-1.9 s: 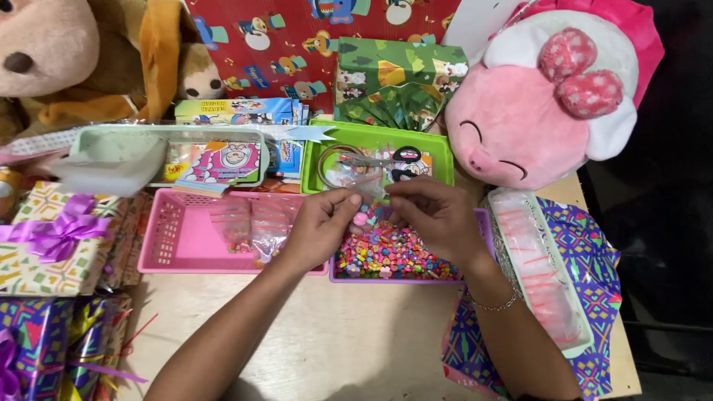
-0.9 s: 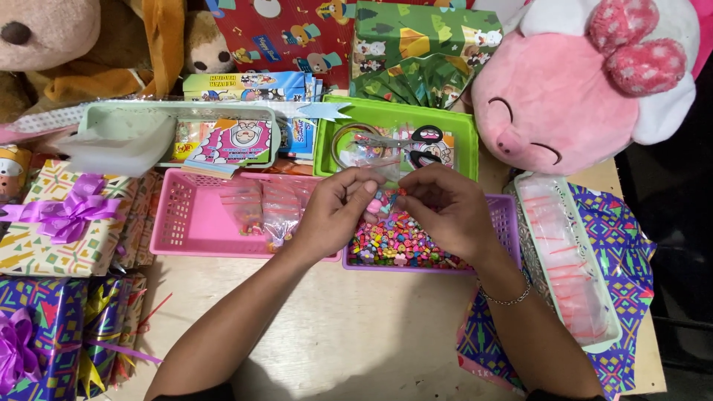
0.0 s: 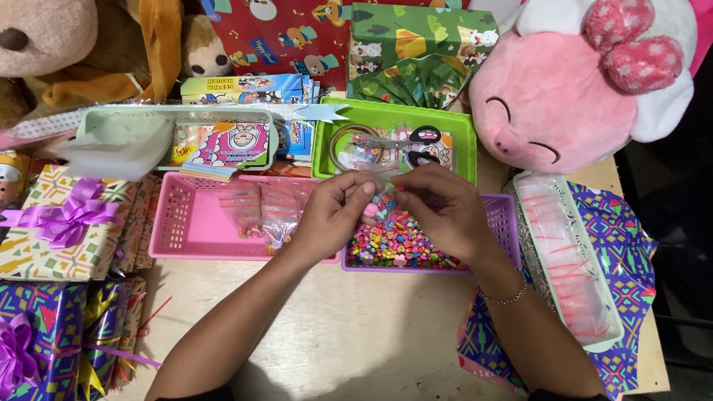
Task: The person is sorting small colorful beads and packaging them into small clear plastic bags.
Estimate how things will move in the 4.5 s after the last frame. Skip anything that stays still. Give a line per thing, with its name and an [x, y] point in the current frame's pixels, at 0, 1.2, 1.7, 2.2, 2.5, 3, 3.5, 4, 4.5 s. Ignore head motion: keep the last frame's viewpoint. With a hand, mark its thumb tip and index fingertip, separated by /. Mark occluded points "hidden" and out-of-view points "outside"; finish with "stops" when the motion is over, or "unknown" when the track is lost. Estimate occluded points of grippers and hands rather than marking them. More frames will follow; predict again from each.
small clear zip bag with colorful beads: [381, 195] [383, 199] [381, 197] [383, 196] [383, 197] [385, 195] [387, 197] [389, 198] [390, 207]
left hand: [367, 177]/[380, 182] [374, 189]/[381, 185] [369, 187]/[381, 208] [370, 184]/[382, 206] [373, 189]/[381, 201] [371, 186]/[379, 210] [371, 188]/[376, 216] [377, 190]/[378, 218] [383, 198]/[402, 201]
right hand: [401, 193]/[392, 180] [395, 200]/[400, 186] [400, 194]/[399, 180] [400, 193]/[402, 177] [400, 194]/[402, 179] [404, 192]/[407, 177] [407, 192]/[410, 180] [413, 185]/[409, 177] [405, 191]/[401, 186]

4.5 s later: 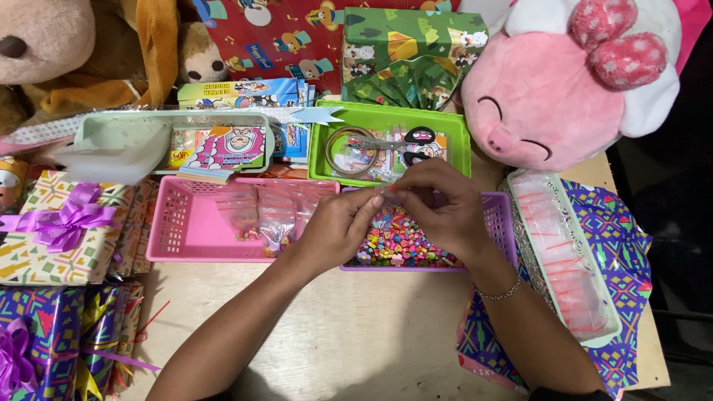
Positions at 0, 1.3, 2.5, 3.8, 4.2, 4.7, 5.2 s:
small clear zip bag with colorful beads: [385, 205] [381, 206] [379, 199] [308, 209] [239, 216] [245, 234] [247, 234]
left hand: [378, 196]/[398, 200] [369, 197]/[390, 181] [382, 209]/[385, 183] [291, 191]/[308, 194] [228, 219]/[237, 219] [222, 240]/[231, 236] [220, 243]/[227, 237]
right hand: [400, 189]/[395, 185] [390, 194]/[381, 189] [402, 197]/[396, 193] [312, 189]/[313, 192] [239, 222]/[239, 218] [248, 230]/[249, 229] [256, 231]/[258, 231]

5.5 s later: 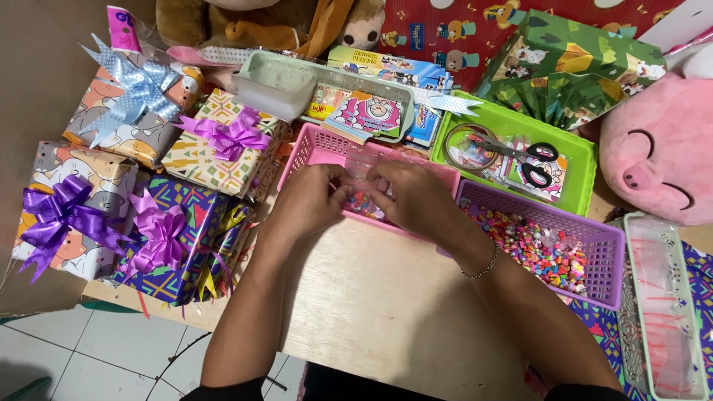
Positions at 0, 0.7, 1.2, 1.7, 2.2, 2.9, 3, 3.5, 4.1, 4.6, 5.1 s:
small clear zip bag: hidden hidden hidden hidden [661, 285] [615, 252] [598, 238] [551, 221] [540, 213] [530, 217] [526, 220]
left hand: [345, 193]/[349, 191] [381, 204]/[376, 207] [442, 206]/[432, 211] [652, 268]/[667, 264] [642, 286]/[671, 275] [594, 235]/[588, 236] [573, 236]/[579, 223] [546, 201]/[540, 200] [535, 199]/[531, 202] [535, 216]/[533, 205] [524, 215]/[517, 221]
right hand: [374, 191]/[370, 186] [461, 192]/[458, 186] [537, 227]/[533, 219] [710, 289]/[706, 274] [680, 297]/[664, 289] [654, 245]/[649, 236] [638, 232]/[626, 231] [589, 196]/[580, 192] [568, 210]/[566, 195] [562, 200]/[555, 206] [556, 209]/[549, 216]

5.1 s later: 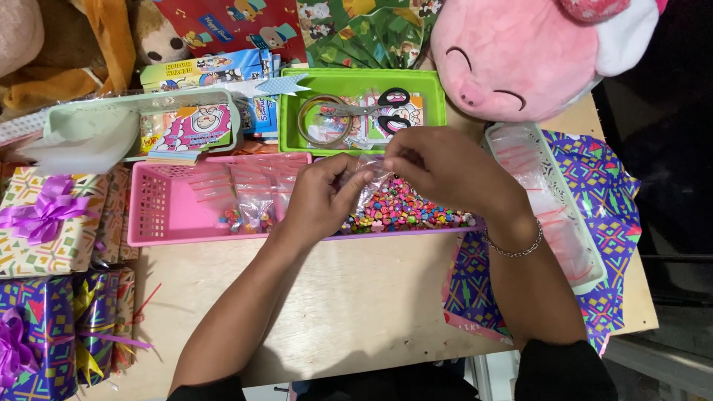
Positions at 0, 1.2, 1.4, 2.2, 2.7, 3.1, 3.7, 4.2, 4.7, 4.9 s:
small clear zip bag: [371, 178] [348, 165] [347, 164] [350, 166] [355, 172] [351, 174] [350, 170] [357, 164] [359, 165] [359, 156]
cream-gold bead: hidden hidden hidden [379, 142] [363, 154] [356, 158] [362, 164] [361, 169] [360, 174] [359, 176]
left hand: [370, 174]/[368, 182] [342, 150]/[347, 159] [341, 149]/[347, 158] [343, 150]/[356, 161] [355, 159]/[369, 169] [354, 163]/[364, 165] [368, 187]/[365, 162] [363, 177]/[368, 161] [370, 176]/[377, 167] [352, 158]/[368, 165]
right hand: [387, 159]/[388, 167] [376, 182]/[367, 179] [372, 181]/[364, 179] [381, 152]/[376, 134] [370, 157]/[369, 148] [362, 162]/[357, 156] [365, 147]/[362, 151] [371, 146]/[369, 146] [373, 159]/[367, 144] [379, 162]/[373, 132]

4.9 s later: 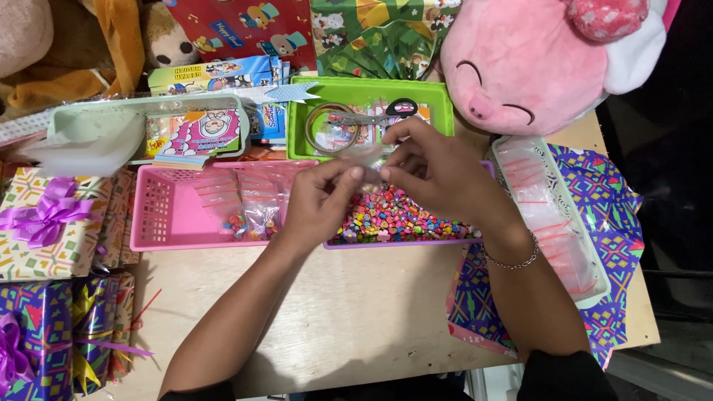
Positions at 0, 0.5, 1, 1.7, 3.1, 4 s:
small clear zip bag: [369, 167] [344, 160] [347, 163] [343, 160] [347, 162] [357, 165]
cream-gold bead: [369, 187] [352, 175] [354, 178] [347, 177] [352, 179] [360, 185]
left hand: [363, 169]/[378, 176] [327, 150]/[335, 129] [332, 153]/[342, 135] [328, 153]/[334, 135] [337, 153]/[350, 154] [348, 162]/[360, 153]
right hand: [389, 174]/[384, 143] [362, 218]/[348, 200] [355, 210]/[355, 214] [366, 216]/[365, 211] [372, 207]/[373, 206] [374, 184]/[368, 170]

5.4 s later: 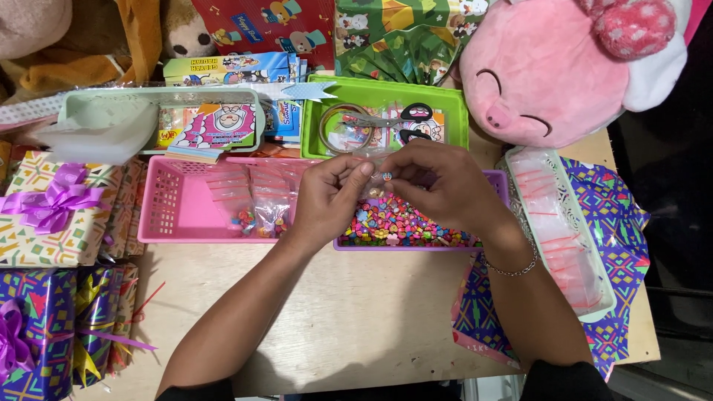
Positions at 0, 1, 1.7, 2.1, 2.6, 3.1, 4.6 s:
right hand: [389, 184]/[381, 171] [393, 174]/[389, 162] [392, 177]/[388, 162] [393, 171]/[388, 158] [391, 177]/[388, 161] [390, 182]/[387, 166] [393, 173]/[389, 159]

